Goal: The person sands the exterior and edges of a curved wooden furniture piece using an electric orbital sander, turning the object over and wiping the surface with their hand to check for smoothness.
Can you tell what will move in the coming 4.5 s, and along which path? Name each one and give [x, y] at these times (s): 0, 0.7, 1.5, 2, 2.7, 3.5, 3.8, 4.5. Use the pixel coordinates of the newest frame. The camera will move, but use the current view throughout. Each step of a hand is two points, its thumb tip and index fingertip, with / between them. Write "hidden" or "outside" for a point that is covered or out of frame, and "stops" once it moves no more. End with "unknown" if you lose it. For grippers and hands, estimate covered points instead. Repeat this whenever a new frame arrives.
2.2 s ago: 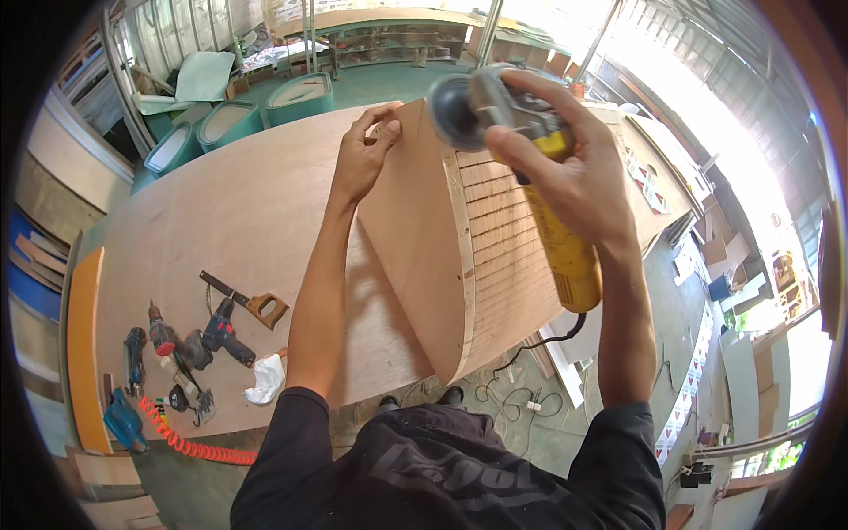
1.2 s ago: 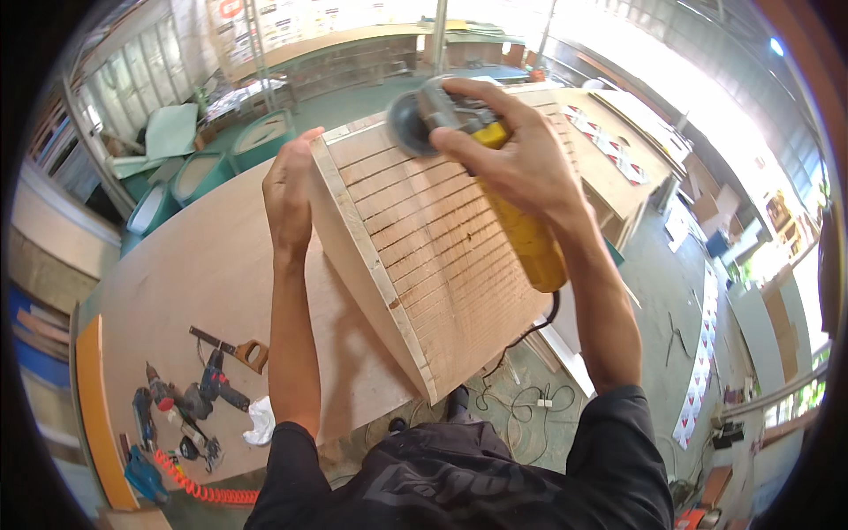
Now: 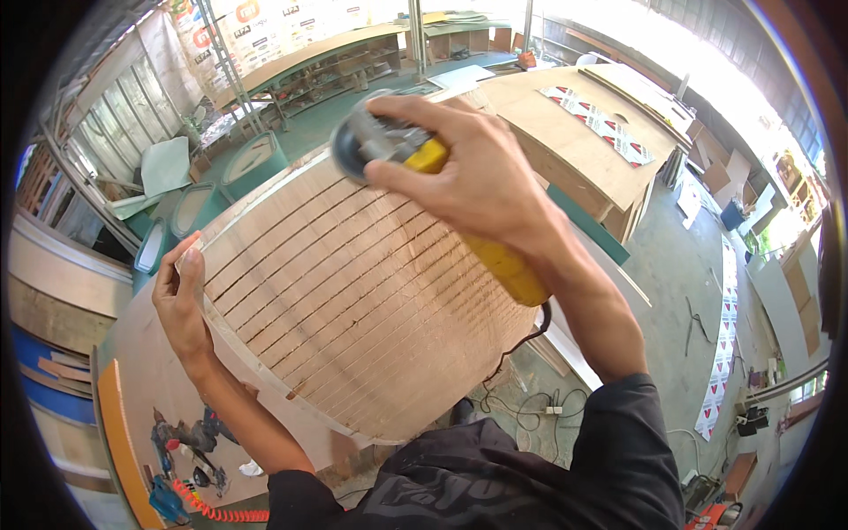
yellow electric sander: [444, 185] [554, 142] [552, 151] [416, 223] [485, 221] [306, 380] [509, 241] [489, 258]
left hand: [190, 250]/[195, 236] [186, 252]/[192, 240] [186, 251]/[195, 239] [204, 245]/[225, 225] [218, 242]/[222, 221] [207, 239]/[221, 220] [208, 235]/[223, 212] [204, 248]/[215, 230]
right hand: [386, 167]/[386, 107] [517, 104]/[521, 75] [518, 105]/[524, 74] [357, 204]/[365, 139] [437, 180]/[455, 125] [271, 390]/[249, 328] [462, 198]/[478, 146] [440, 225]/[459, 162]

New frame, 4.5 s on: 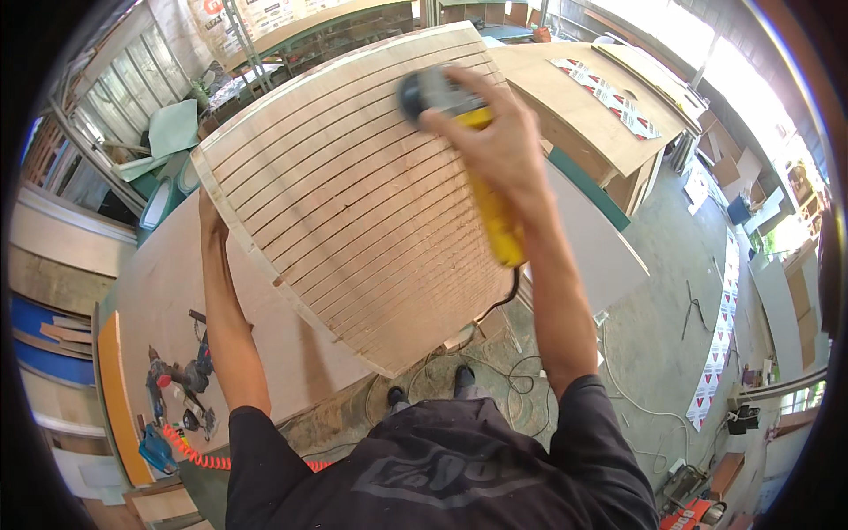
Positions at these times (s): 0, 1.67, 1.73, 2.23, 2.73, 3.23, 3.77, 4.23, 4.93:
yellow electric sander: [474, 156] [414, 252] [444, 236] [443, 236] [441, 264] [471, 256] [384, 335] [544, 227] [366, 355]
left hand: [213, 170]/[224, 156] [220, 161]/[228, 147] [219, 162]/[226, 149] [217, 165]/[225, 154] [215, 168]/[221, 157] [216, 165]/[221, 153] [207, 159]/[221, 146] [232, 211]/[210, 193] [209, 141]/[201, 132]
right hand: [429, 121]/[449, 75] [358, 270]/[356, 213] [408, 229]/[420, 175] [419, 233]/[428, 178] [413, 272]/[421, 218] [446, 254]/[461, 206] [365, 348]/[359, 313] [526, 221]/[547, 187] [355, 376]/[338, 351]

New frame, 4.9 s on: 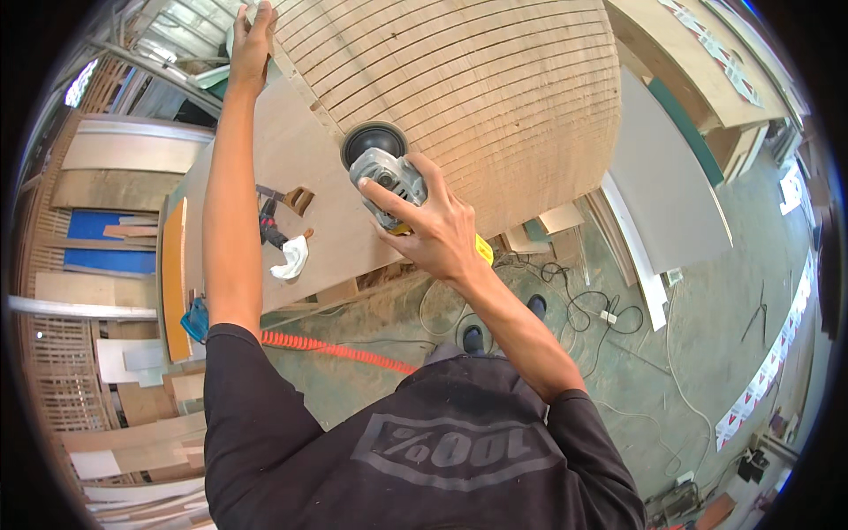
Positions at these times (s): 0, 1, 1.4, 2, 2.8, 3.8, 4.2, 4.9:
yellow electric sander: [401, 201] [480, 183] [440, 212] [599, 148] [544, 99] [476, 179] [627, 151] [616, 165]
left hand: [263, 7]/[259, 7] [253, 9]/[271, 6] [254, 8]/[272, 5] [245, 17]/[268, 13] [239, 27]/[258, 21] [245, 38]/[261, 33] [324, 183]/[340, 168] [414, 238]/[405, 220]
right hand: [388, 227]/[366, 185] [459, 200]/[471, 159] [430, 234]/[424, 203] [576, 145]/[610, 120] [520, 116]/[535, 66] [454, 199]/[461, 159] [611, 136]/[638, 111] [593, 159]/[619, 134]

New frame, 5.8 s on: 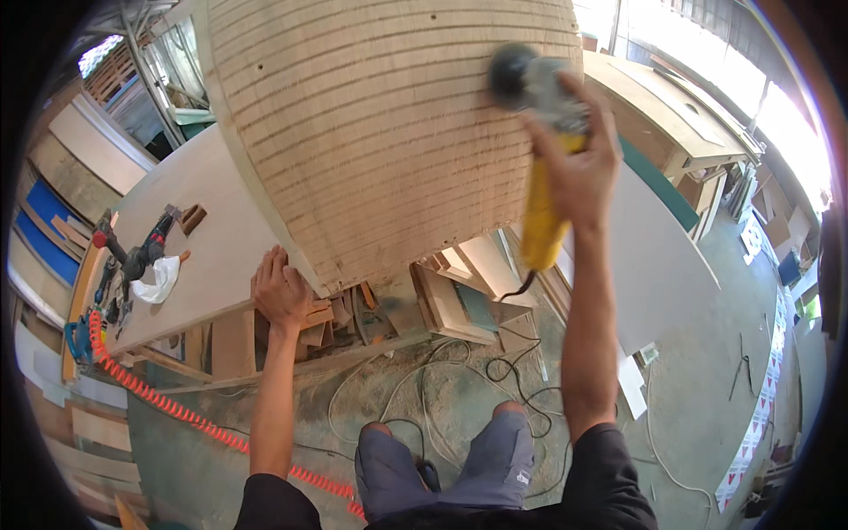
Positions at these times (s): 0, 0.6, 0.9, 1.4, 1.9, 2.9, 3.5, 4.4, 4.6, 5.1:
yellow electric sander: [549, 143] [401, 188] [330, 232] [574, 171] [325, 258] [369, 269] [507, 251] [466, 268] [419, 290] [396, 314]
left hand: [285, 267]/[281, 251] [283, 246]/[284, 240] [277, 250]/[278, 243] [276, 249]/[277, 240] [276, 251]/[279, 243] [279, 247]/[280, 239] [276, 248]/[277, 238] [279, 249]/[280, 240] [280, 249]/[282, 240] [229, 274]/[231, 264]
right hand: [520, 120]/[557, 75] [354, 178]/[370, 113] [303, 239]/[289, 185] [562, 135]/[588, 104] [309, 277]/[292, 233] [342, 274]/[341, 230] [480, 240]/[508, 201] [441, 263]/[464, 226] [393, 289]/[404, 254] [371, 312]/[374, 284]

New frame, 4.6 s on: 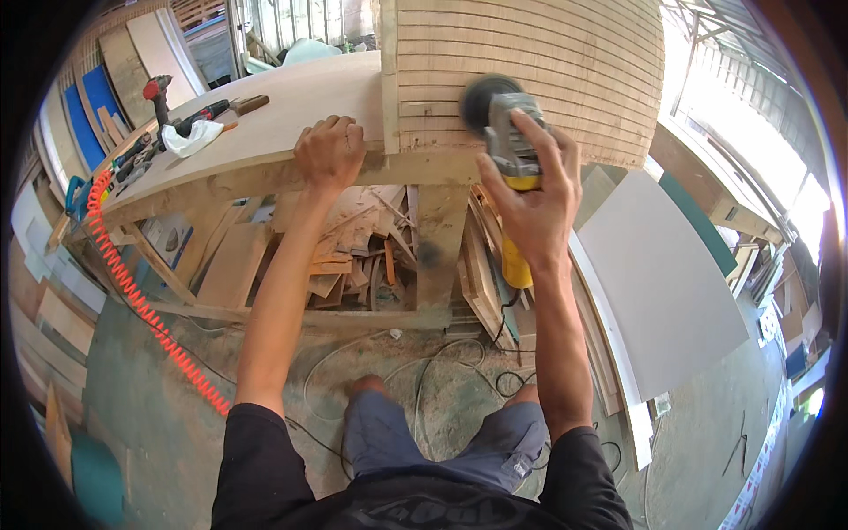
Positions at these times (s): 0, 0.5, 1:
yellow electric sander: [514, 166] [481, 186] [476, 180]
left hand: [350, 125]/[352, 125] [281, 136]/[285, 133] [282, 135]/[287, 134]
right hand: [483, 162]/[513, 113] [446, 183]/[472, 133] [449, 176]/[475, 126]

